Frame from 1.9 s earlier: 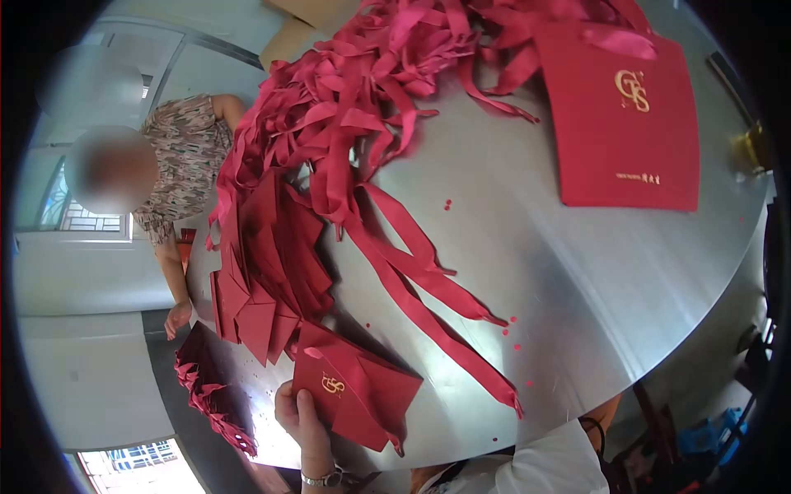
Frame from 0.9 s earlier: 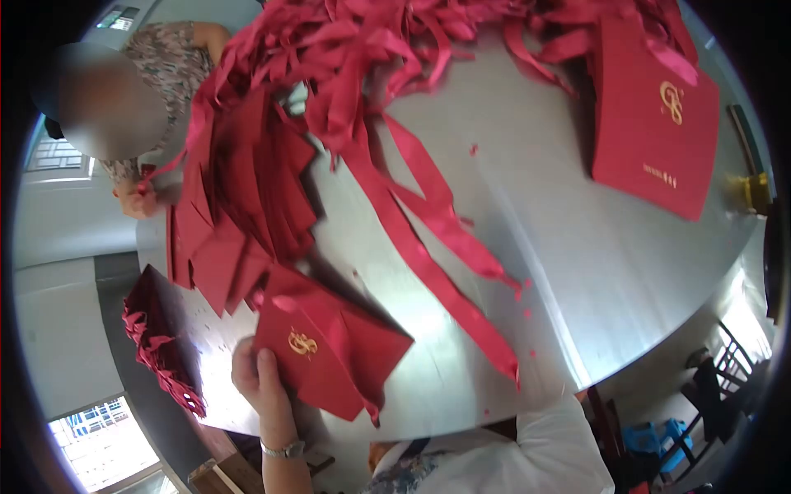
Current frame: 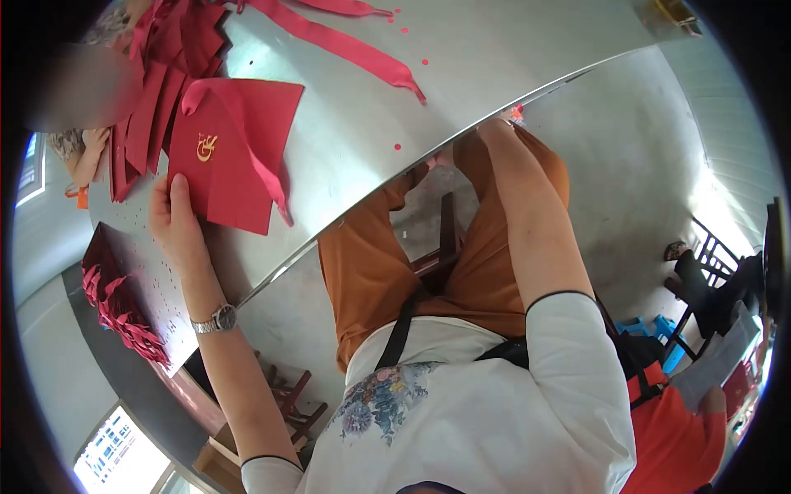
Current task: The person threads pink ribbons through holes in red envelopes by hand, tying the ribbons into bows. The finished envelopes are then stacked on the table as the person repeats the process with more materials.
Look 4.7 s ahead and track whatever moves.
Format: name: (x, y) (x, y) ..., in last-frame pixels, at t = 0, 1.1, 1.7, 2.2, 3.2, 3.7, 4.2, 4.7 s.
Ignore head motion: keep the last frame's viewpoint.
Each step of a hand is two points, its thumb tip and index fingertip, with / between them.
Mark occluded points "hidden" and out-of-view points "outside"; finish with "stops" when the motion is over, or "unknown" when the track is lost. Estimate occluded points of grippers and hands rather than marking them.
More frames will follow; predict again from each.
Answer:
red paper gift bag with gold logo: (232, 151) (236, 151) (210, 167) (206, 168) (229, 155) (213, 170) (217, 170) (205, 175)
pink ribbon: (241, 130) (241, 130) (241, 130) (241, 130) (241, 130) (241, 130) (249, 90) (187, 125)
pink ribbon: (340, 47) (340, 47) (340, 47) (340, 47) (313, 34) (218, 32) (307, 20) (307, 20)
left hand: (178, 177)/(183, 174) (179, 179)/(181, 176) (177, 186)/(179, 178) (174, 190)/(175, 183) (181, 182)/(186, 171) (179, 192)/(185, 184) (180, 188)/(186, 180) (178, 200)/(184, 188)
right hand: (451, 82)/(450, 79) (411, 174)/(406, 168) (358, 255)/(346, 232) (376, 212)/(370, 186) (354, 97)/(340, 92) (187, 93)/(176, 84) (280, 223)/(253, 219) (178, 223)/(168, 214)

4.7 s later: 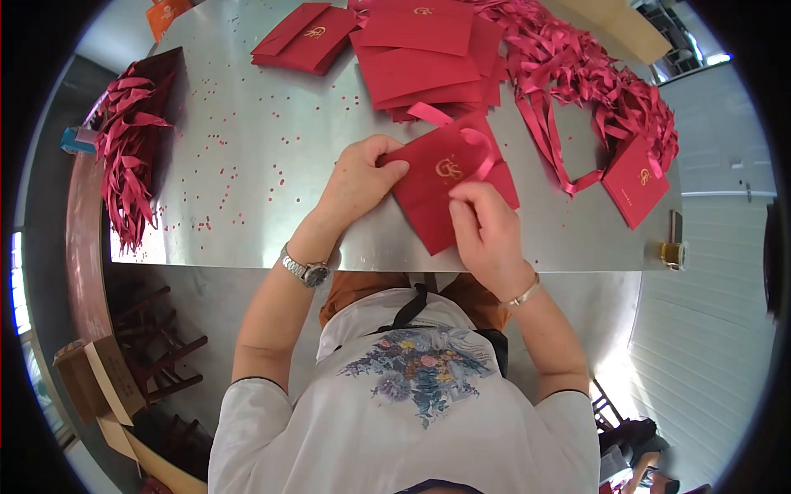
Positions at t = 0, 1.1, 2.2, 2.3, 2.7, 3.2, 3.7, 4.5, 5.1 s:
red paper gift bag with gold logo: (450, 180) (464, 177) (447, 160) (446, 157) (447, 156) (450, 151) (447, 167) stops
pink ribbon: (484, 151) (468, 149) (450, 127) (448, 125) (447, 122) (445, 122) (449, 131) (464, 172) (415, 155)
left hand: (403, 164)/(403, 157) (408, 183)/(415, 171) (399, 178)/(400, 161) (398, 177)/(399, 164) (400, 175)/(398, 170) (400, 172)/(398, 170) (398, 165)/(407, 165) (384, 174)/(390, 169) (322, 119)/(325, 104)
right hand: (451, 206)/(456, 195) (423, 181)/(431, 186) (412, 166)/(416, 149) (412, 167)/(416, 154) (413, 167)/(414, 157) (405, 168)/(397, 142) (411, 178)/(414, 166) (465, 208)/(490, 166) (450, 221)/(467, 176)

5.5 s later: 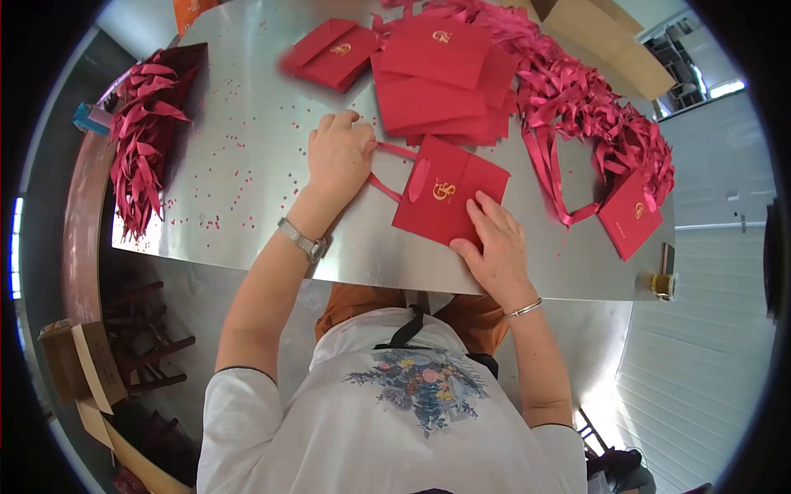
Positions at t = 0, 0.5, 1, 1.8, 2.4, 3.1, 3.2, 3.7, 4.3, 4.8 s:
red paper gift bag with gold logo: (451, 194) (457, 199) (440, 206) (447, 237) (455, 231) (444, 236) (443, 239) (442, 248) stops
pink ribbon: (418, 179) (356, 167) (356, 167) (375, 247) (428, 151) stops
pink ribbon: (561, 212) (561, 212) (561, 212) (561, 212) (551, 208) (533, 193) (531, 193) (529, 187) (529, 180) (526, 190)
left hand: (367, 143)/(366, 140) (439, 180)/(445, 155) (480, 172)/(487, 163) (455, 202)/(462, 172) (389, 286)/(427, 277) (452, 195)/(458, 182) (451, 200)/(461, 190) (449, 199)/(456, 190) (446, 193)/(456, 190) (457, 189)/(457, 188)
right hand: (455, 244)/(472, 203) (453, 247)/(474, 207) (452, 256)/(459, 222) (540, 243)/(549, 227) (602, 201)/(603, 195) (477, 204)/(483, 199) (474, 203)/(480, 200) (470, 204)/(475, 203) (458, 207)/(467, 191) (463, 217)/(469, 198)

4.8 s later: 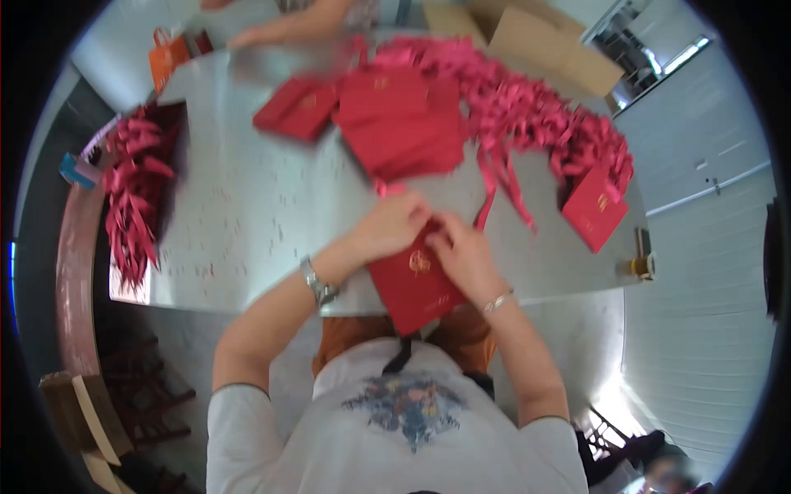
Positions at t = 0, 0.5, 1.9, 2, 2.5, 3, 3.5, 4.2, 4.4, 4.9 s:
red paper gift bag with gold logo: (418, 274) (416, 282) (416, 260) (415, 260) (428, 261) (438, 265) (431, 277) (431, 274) (429, 269) (427, 246)
pink ribbon: (486, 206) (488, 207) (427, 233) (429, 233) (481, 247) (465, 242) (432, 241) (419, 237) (411, 235) (413, 227)
left hand: (422, 215)/(422, 215) (424, 237)/(426, 232) (376, 273)/(366, 254) (377, 270)/(366, 252) (389, 247)/(379, 235) (400, 244)/(397, 236) (395, 247)/(400, 238) (393, 252)/(395, 241) (393, 251)/(396, 239) (385, 242)/(389, 241)
right hand: (431, 239)/(434, 221) (426, 247)/(436, 233) (424, 249)/(434, 230) (430, 251)/(439, 228) (522, 303)/(518, 266) (489, 261)/(479, 260) (415, 257)/(420, 263) (409, 250)/(413, 259) (405, 244)/(411, 253) (397, 253)/(408, 258)

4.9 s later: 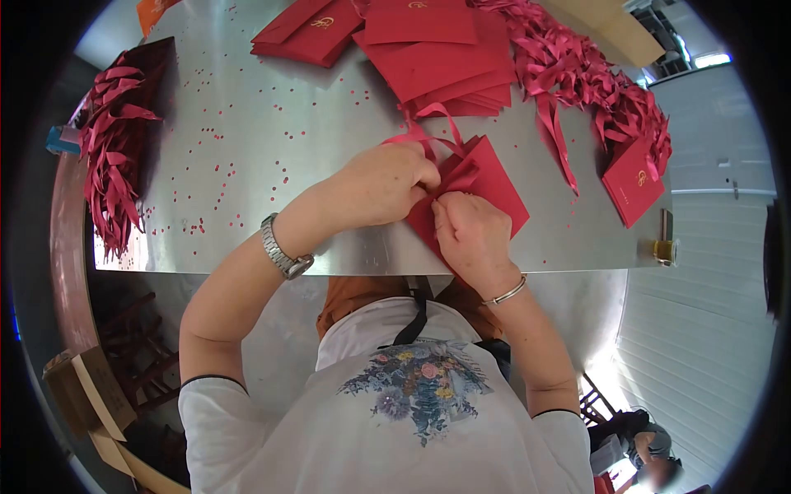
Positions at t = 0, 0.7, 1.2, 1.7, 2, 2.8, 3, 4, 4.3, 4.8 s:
red paper gift bag with gold logo: (470, 200) (465, 206) (464, 206) (463, 206) (463, 206) (493, 212) (542, 218) (628, 193) stops
pink ribbon: (429, 126) (429, 126) (429, 126) (424, 128) (424, 129) (495, 127) (547, 141) hidden hidden hidden
pink ribbon: (457, 177) (463, 224) (434, 176) (433, 175) (429, 176) (490, 184) (546, 191) (648, 179) stops
left hand: (422, 192)/(426, 190) (405, 187)/(413, 187) (356, 121)/(361, 104) (393, 117)/(393, 112) (392, 111)/(391, 107) (452, 210)/(442, 201) (522, 221)/(506, 178) (403, 52)/(380, 58) (402, 46)/(392, 53) (403, 57)/(380, 47)
right hand: (434, 206)/(447, 213) (470, 242)/(511, 187) unknown

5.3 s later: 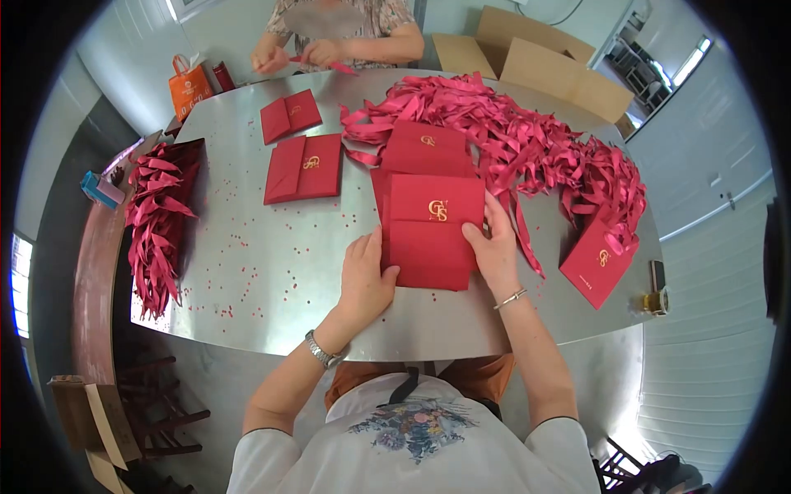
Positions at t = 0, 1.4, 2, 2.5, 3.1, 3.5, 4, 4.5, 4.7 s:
pink ribbon: (524, 237) (524, 237) (505, 263) (492, 242) (491, 234) (490, 231) (490, 238) (495, 233) (435, 261)
red paper gift bag with gold logo: (435, 220) (443, 279) (441, 295) (430, 296) (426, 294) (424, 298) (418, 316) (427, 327) (425, 322)
bunch of flat red paper bags: (426, 249) (425, 228) stops
left hand: (391, 269)/(380, 227) (444, 241)/(442, 226) (441, 256)/(439, 239) (438, 258)/(439, 245) (430, 259)/(436, 252) (431, 256)/(437, 250) (426, 264)/(430, 259) (412, 271)/(416, 267) (385, 239)/(388, 237)
right hand: (465, 224)/(481, 188) (495, 258)/(509, 239) (515, 330)/(509, 318) (468, 290)/(467, 282) (448, 264)/(452, 267) (447, 255)/(453, 263) (435, 277)/(440, 275) (432, 273)/(438, 267) (443, 273)/(453, 270)

